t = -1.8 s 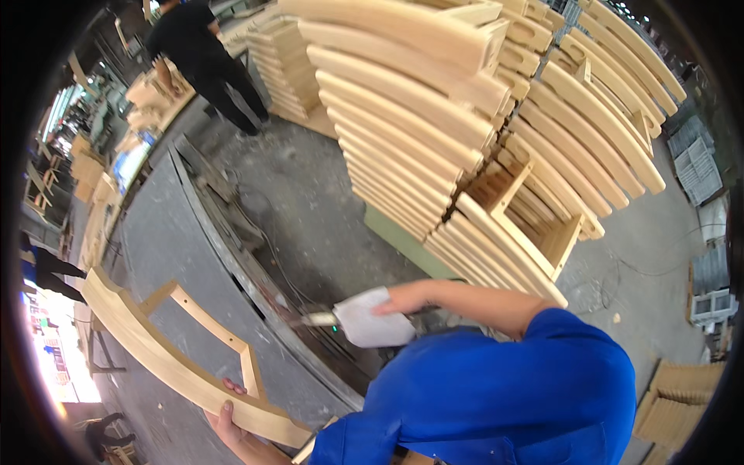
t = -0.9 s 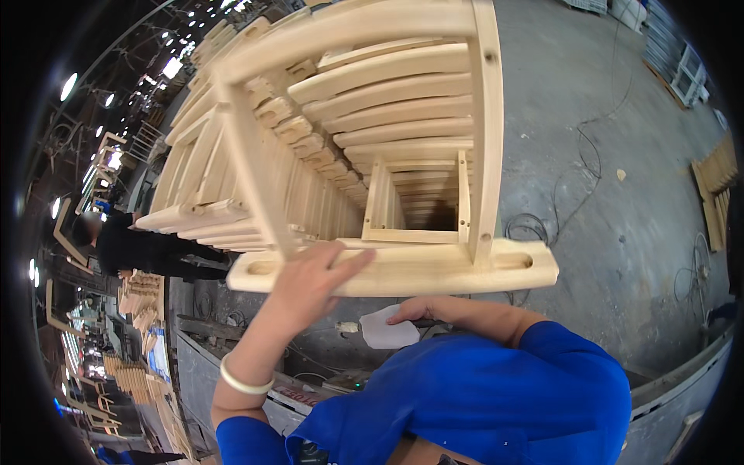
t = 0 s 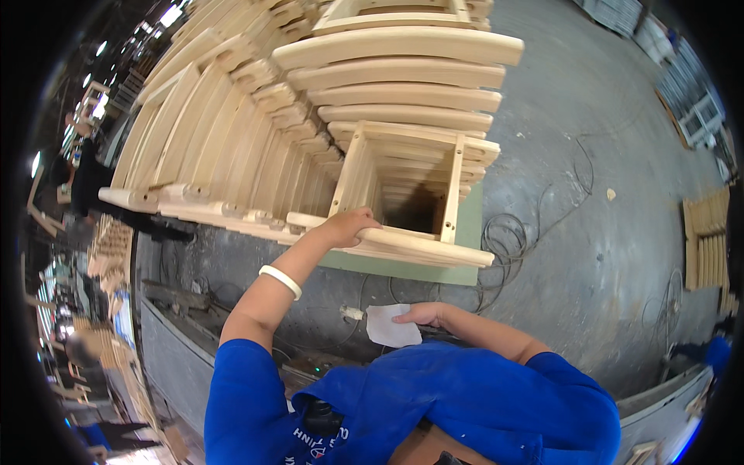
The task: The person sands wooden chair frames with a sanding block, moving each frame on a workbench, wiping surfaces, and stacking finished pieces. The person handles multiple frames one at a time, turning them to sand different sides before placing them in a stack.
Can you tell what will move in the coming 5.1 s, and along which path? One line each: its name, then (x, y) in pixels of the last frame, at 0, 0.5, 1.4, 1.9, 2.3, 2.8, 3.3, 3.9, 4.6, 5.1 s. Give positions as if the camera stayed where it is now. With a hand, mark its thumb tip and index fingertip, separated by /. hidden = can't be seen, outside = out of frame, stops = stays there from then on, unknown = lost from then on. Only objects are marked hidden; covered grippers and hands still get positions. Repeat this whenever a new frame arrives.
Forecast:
wooden chair side frame: hidden outside outside outside outside outside outside (362, 460) outside outside
folded white sandpaper sheet: (392, 325) (367, 334) (324, 423) (327, 458) (251, 433) (269, 456) outside (301, 433) (320, 445) (324, 459)
slim corded hand tool: (357, 314) (323, 337) (331, 443) outside (236, 448) outside outside (317, 444) (328, 461) outside
left hand: (359, 241)/(379, 229) (265, 328)/(249, 315) (370, 437)/(375, 440) outside outside outside outside outside outside outside
right hand: (392, 320)/(390, 322) (359, 329)/(357, 332) (316, 427)/(314, 424) (323, 461)/(322, 457) (247, 438)/(244, 431) (266, 461)/(265, 456) outside (296, 436)/(300, 433) (314, 449)/(315, 444) (319, 463)/(319, 459)

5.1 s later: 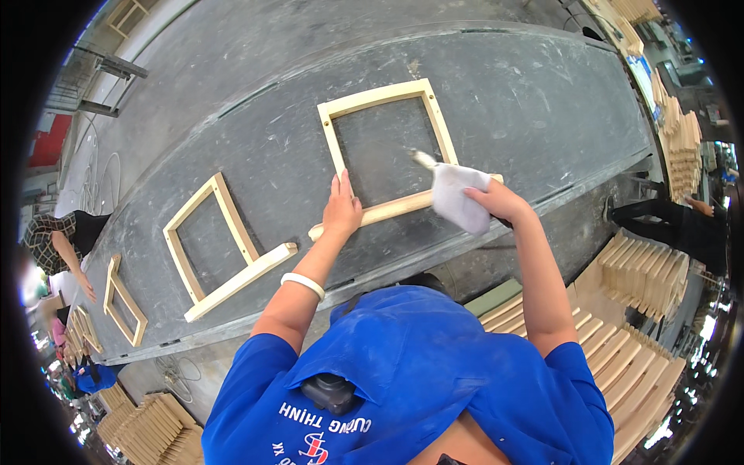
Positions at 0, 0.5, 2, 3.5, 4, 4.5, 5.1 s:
wooden chair side frame: (405, 206) (408, 202) (406, 194) (405, 206) (407, 205) (415, 195) (421, 219)
folded white sandpaper sheet: (460, 196) (532, 167) (475, 183) (357, 225) (361, 228) (500, 188) (489, 210)
slim corded hand tool: (427, 162) (536, 142) (544, 163) stops
left hand: (354, 199)/(342, 171) (347, 197)/(334, 172) (349, 198)/(328, 169) (264, 237)/(255, 220) (274, 225)/(268, 207) (351, 155)/(329, 143) (355, 220)/(349, 203)
right hand: (465, 191)/(461, 181) (538, 162)/(539, 157) (477, 172)/(496, 165) (353, 244)/(324, 232) (360, 245)/(332, 232) (492, 196)/(497, 176) (486, 217)/(485, 193)

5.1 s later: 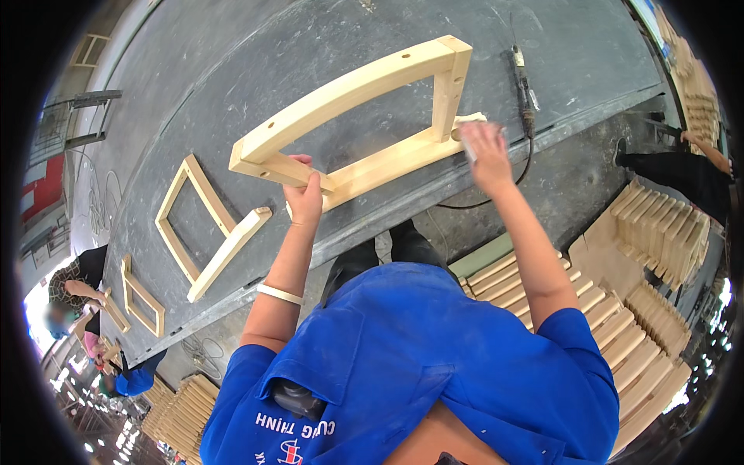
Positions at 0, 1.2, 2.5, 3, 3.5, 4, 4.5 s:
wooden chair side frame: (389, 163) (418, 281) outside outside (465, 451) (463, 445) (470, 452)
folded white sandpaper sheet: (474, 145) (497, 323) outside outside (465, 433) (461, 431) (471, 436)
left hand: (314, 175)/(304, 158) (321, 202)/(322, 180) outside/(477, 460) (427, 427)/(432, 419) (429, 420)/(428, 413) (432, 417)/(418, 409) (450, 372)/(441, 366)
right hand: (473, 154)/(466, 126) (511, 346)/(514, 317) (407, 459)/(417, 449) outside/(436, 462) (464, 441)/(460, 437) (461, 438)/(458, 434) (476, 449)/(482, 435)

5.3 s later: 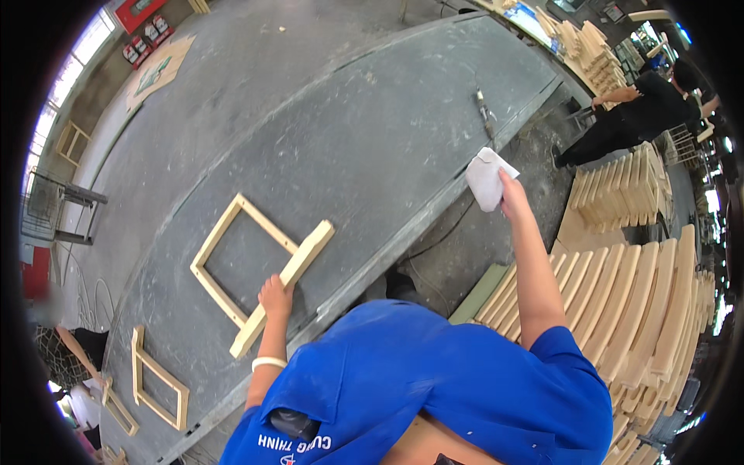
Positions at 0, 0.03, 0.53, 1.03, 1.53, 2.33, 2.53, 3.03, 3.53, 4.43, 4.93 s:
wooden chair side frame: (282, 285) (283, 285) (279, 290) (281, 288) (239, 298) (204, 346) (204, 346) (254, 286) (259, 281) (207, 242) (193, 277)
folded white sandpaper sheet: (489, 178) (489, 172) (481, 143) (454, 140) (370, 248) (294, 289) (293, 298) (331, 318) (363, 293) (327, 363) (351, 337)
slim corded hand tool: (485, 116) (485, 116) (485, 116) (455, 108) (306, 232) (223, 326) (228, 347) (276, 315) (322, 275) (259, 365) (286, 332)
left hand: (291, 289)/(278, 279) (290, 289)/(277, 280) (290, 297)/(275, 285) (294, 291)/(280, 281) (254, 276)/(243, 271) (182, 269)/(209, 282) (183, 267)/(213, 299) (226, 314)/(209, 313) (250, 303)/(235, 295) (196, 246)/(194, 251) (163, 293)/(188, 280)
right hand: (501, 171)/(492, 171) (498, 162)/(490, 162) (486, 136)/(488, 142) (467, 132)/(456, 135) (375, 234)/(366, 232) (295, 263)/(268, 277) (284, 284)/(264, 307) (330, 315)/(329, 304) (365, 289)/(365, 283) (329, 362)/(323, 342) (353, 335)/(353, 321)

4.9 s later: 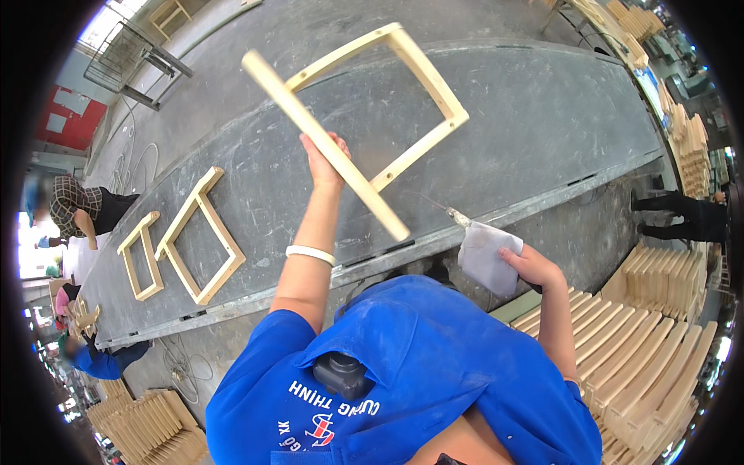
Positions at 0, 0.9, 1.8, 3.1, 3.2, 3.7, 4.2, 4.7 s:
wooden chair side frame: (325, 144) (355, 217) (353, 221) (348, 178) (344, 177) (331, 175) (331, 166) (328, 168)
folded white sandpaper sheet: (489, 258) (414, 174) (487, 301) (447, 125) (413, 136) (367, 132) (350, 136) (368, 128)
slim corded hand tool: (462, 220) (394, 140) (456, 265) (451, 137) stops
left hand: (296, 137)/(334, 138) (316, 187)/(309, 179) (308, 177)/(302, 174) (284, 162)/(267, 154) (277, 150)/(264, 147) (262, 144)/(258, 147) (264, 147)/(258, 148) (279, 156)/(267, 155)
right hand: (500, 254)/(493, 245) (418, 174)/(422, 177) (494, 292)/(494, 287) (450, 134)/(454, 120) (417, 142)/(413, 124) (365, 170)/(359, 151) (361, 139)/(359, 138) (367, 142)/(367, 134)

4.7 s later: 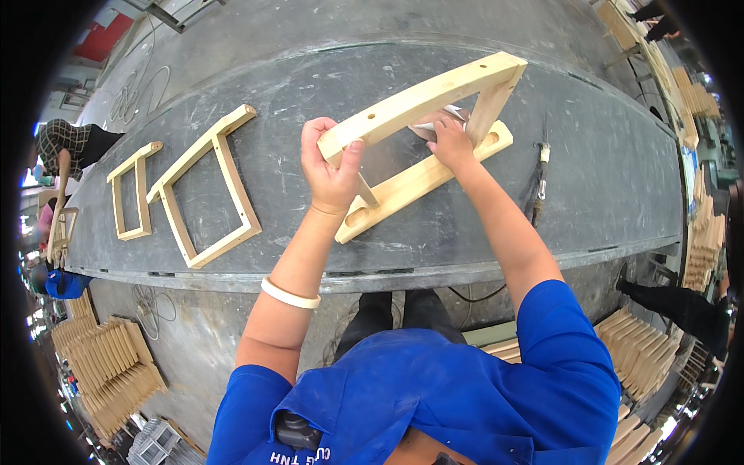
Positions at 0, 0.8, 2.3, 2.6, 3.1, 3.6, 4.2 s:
wooden chair side frame: (421, 180) (398, 240) (463, 237) (463, 237) (435, 234) (434, 234) (441, 231)
folded white sandpaper sheet: (439, 123) (468, 209) (384, 233) (410, 251) (497, 205) (505, 225) (433, 253)
left hand: (359, 140)/(337, 129) (330, 102)/(332, 119) (337, 224)/(366, 213) (398, 247)/(403, 238) (362, 166)/(331, 151) (365, 167)/(346, 147) (370, 164)/(344, 147)
right hand: (433, 139)/(436, 130) (501, 201)/(490, 188) (398, 218)/(408, 194) (438, 227)/(417, 219) (491, 214)/(481, 191) (482, 240)/(477, 213) (410, 272)/(401, 247)

